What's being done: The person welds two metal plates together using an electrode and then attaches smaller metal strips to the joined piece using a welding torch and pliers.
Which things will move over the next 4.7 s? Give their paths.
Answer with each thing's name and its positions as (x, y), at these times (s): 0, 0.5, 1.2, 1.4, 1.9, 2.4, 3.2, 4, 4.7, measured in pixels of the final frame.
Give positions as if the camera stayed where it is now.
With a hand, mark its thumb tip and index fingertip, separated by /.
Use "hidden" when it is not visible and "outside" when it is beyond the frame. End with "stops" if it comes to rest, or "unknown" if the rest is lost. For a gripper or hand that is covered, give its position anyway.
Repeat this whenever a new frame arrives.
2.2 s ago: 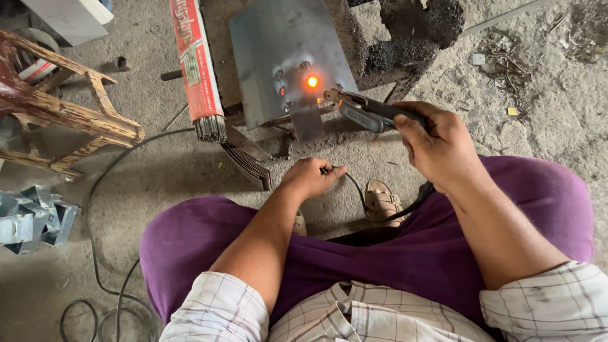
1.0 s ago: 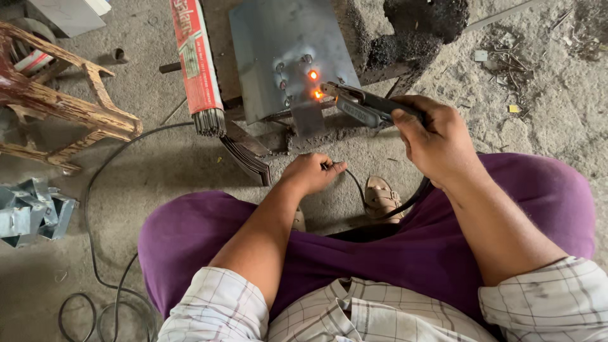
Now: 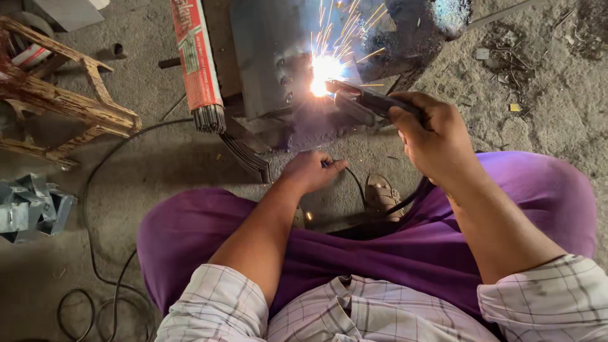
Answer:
black electrode holder: (374, 103) (373, 102) (387, 84) (458, 32) (472, 46) outside (580, 24) (585, 20) (447, 93)
welding electrode rod: hidden hidden hidden hidden hidden hidden (217, 116) (185, 192) (354, 133)
black welding cable: (365, 201) (364, 201) (365, 198) (364, 195) (356, 220) (359, 200) (353, 174) (357, 176) (372, 198)
left hand: (348, 166)/(330, 165) (348, 167)/(330, 165) (346, 160)/(328, 156) (329, 161)/(315, 160) (187, 107)/(175, 111) (201, 107)/(204, 115) (209, 112)/(209, 116) (192, 253)/(173, 259) (344, 172)/(346, 177)
right hand: (393, 113)/(385, 104) (391, 113)/(386, 104) (403, 98)/(392, 91) (456, 75)/(438, 46) (515, 49)/(444, 58) (576, 70)/outside (530, 69)/(550, 62) (534, 66)/(554, 55) (426, 122)/(445, 87)

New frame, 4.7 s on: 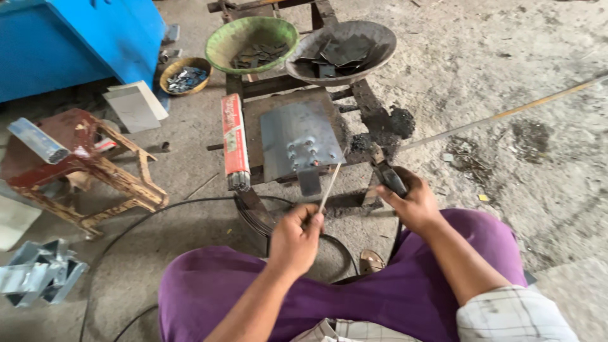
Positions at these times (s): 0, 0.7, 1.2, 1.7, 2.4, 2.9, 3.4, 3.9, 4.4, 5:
black electrode holder: (388, 174) (377, 176) (384, 175) (378, 176) (442, 158) (445, 162) (445, 162) (446, 163) (434, 152) (416, 150)
steel plate with welded tang: (299, 142) (299, 142) (299, 142) (299, 142) (295, 137) (288, 124) (290, 126) (294, 138) (297, 149) (305, 158)
welding electrode rod: (329, 190) (332, 185) (311, 164) (306, 142) (380, 102) (392, 103) (392, 104) (393, 105) (367, 118) (348, 132)
black welding cable: (344, 249) (335, 247) (334, 245) (335, 248) (340, 245) (338, 247) (337, 246) (337, 246) (332, 245) (327, 242)
left hand: (322, 216)/(323, 222) (312, 207)/(313, 204) (259, 186)/(258, 188) (255, 143)/(245, 142) (295, 182)/(311, 187) (282, 154)/(303, 157) (295, 160)/(305, 162) (296, 186)/(309, 186) (260, 195)/(269, 197) (255, 188)/(259, 195)
right hand: (376, 189)/(387, 172) (366, 192)/(377, 178) (390, 180)/(386, 169) (379, 185)/(367, 178) (443, 152)/(435, 155) (449, 153)/(441, 158) (448, 154)/(440, 160) (449, 155)/(441, 159) (423, 161)/(436, 144) (402, 168)/(420, 140)

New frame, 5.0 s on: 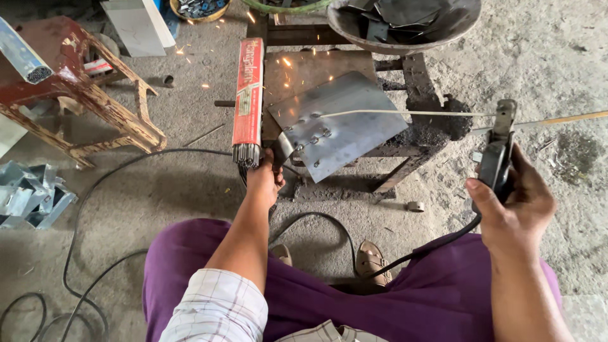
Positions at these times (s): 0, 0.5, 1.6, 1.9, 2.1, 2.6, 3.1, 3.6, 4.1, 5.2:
black electrode holder: (496, 157) (490, 145) (505, 128) (501, 126) (502, 127) (501, 127) (503, 123) (504, 124) (504, 122) (538, 146)
welding electrode rod: (407, 112) (420, 115) (417, 109) (416, 109) (414, 110) (414, 109) (416, 109) (419, 109) (418, 109) (483, 82)
black welding cable: (350, 241) (348, 235) (358, 232) (358, 232) (358, 233) (357, 232) (359, 231) stops
right hand: (471, 178)/(502, 143) (490, 172)/(513, 150) (485, 170)/(503, 142) (481, 166)/(498, 143) (480, 166)/(491, 147) (481, 166)/(506, 139) (480, 166)/(501, 139) (482, 164)/(499, 139) (484, 167)/(496, 143) (549, 163)/(523, 155)

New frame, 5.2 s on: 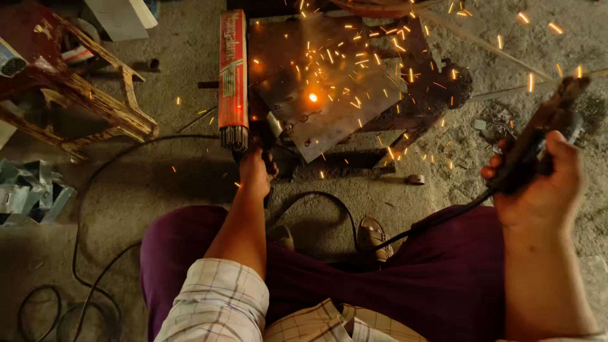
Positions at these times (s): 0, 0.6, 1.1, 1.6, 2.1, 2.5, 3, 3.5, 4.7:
black electrode holder: (537, 138) (595, 303) outside stops
steel plate with welded tang: (329, 102) (327, 102) (401, 90) outside outside outside outside hidden hidden
welding electrode rod: (485, 46) hidden hidden hidden hidden (542, 185) stops
black welding cable: (353, 225) (395, 251) (452, 245) stops
left hand: (256, 141)/(264, 150) (266, 136)/(273, 148) (380, 79)/(381, 103) outside/(603, 176) (451, 107)/(449, 138) (359, 135)/(362, 153) (338, 135)/(337, 148) (358, 133)/(356, 136) (258, 197)/(245, 197)
right hand: (556, 135)/(527, 127) outside/(566, 283) outside outside outside outside outside outside (467, 221)/(464, 211)

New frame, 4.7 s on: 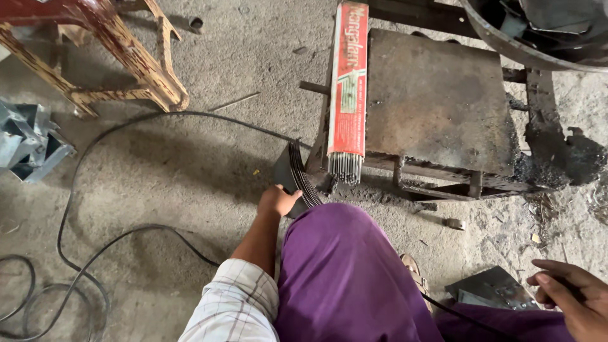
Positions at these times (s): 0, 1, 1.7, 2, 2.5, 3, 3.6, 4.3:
plain curved steel plate: (287, 171) (211, 100) (498, 130) (484, 121) (483, 124) (481, 120) (517, 128) (517, 128)
left hand: (299, 192)/(279, 187) (196, 141)/(196, 137) (459, 163)/(498, 158) (447, 165)/(478, 155) (450, 166)/(477, 158) (450, 169)/(477, 156) (584, 130)/(574, 124) (564, 41)/(555, 46)
right hand: (546, 278)/(539, 265) (533, 274)/(528, 256) (490, 295)/(479, 273) (496, 296)/(484, 271) (503, 305)/(486, 276) (516, 305)/(493, 274) (503, 311)/(479, 283) (491, 297)/(466, 274)

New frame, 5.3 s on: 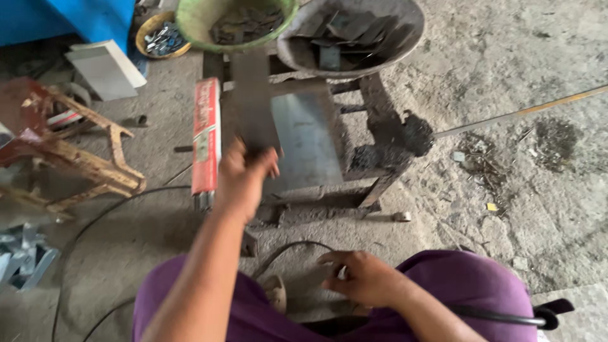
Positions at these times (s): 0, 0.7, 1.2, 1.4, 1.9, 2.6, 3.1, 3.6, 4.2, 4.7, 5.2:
black electrode holder: (553, 313) (553, 313) (553, 313) (553, 313) (553, 313) (553, 313) (553, 313) (553, 313) (553, 313) (553, 313) (565, 328)
bent metal strip: (254, 103) (294, 174) (296, 173) (303, 168) (301, 170) (298, 169) stops
left hand: (274, 151)/(270, 145) (297, 199)/(292, 203) (294, 186)/(292, 186) (299, 179)/(302, 179) (296, 180)/(298, 175) (295, 181)/(297, 176) (294, 182)/(296, 176) (294, 182)/(296, 176) stops
right hand: (325, 285)/(320, 261) (338, 292)/(337, 265) (339, 291)/(339, 262) (346, 289)/(343, 263) (342, 290)/(340, 265) (341, 291)/(338, 264) (341, 295)/(337, 265) (339, 297)/(335, 268) (568, 265)/(566, 253) (593, 311)/outside (568, 307)/(541, 304)

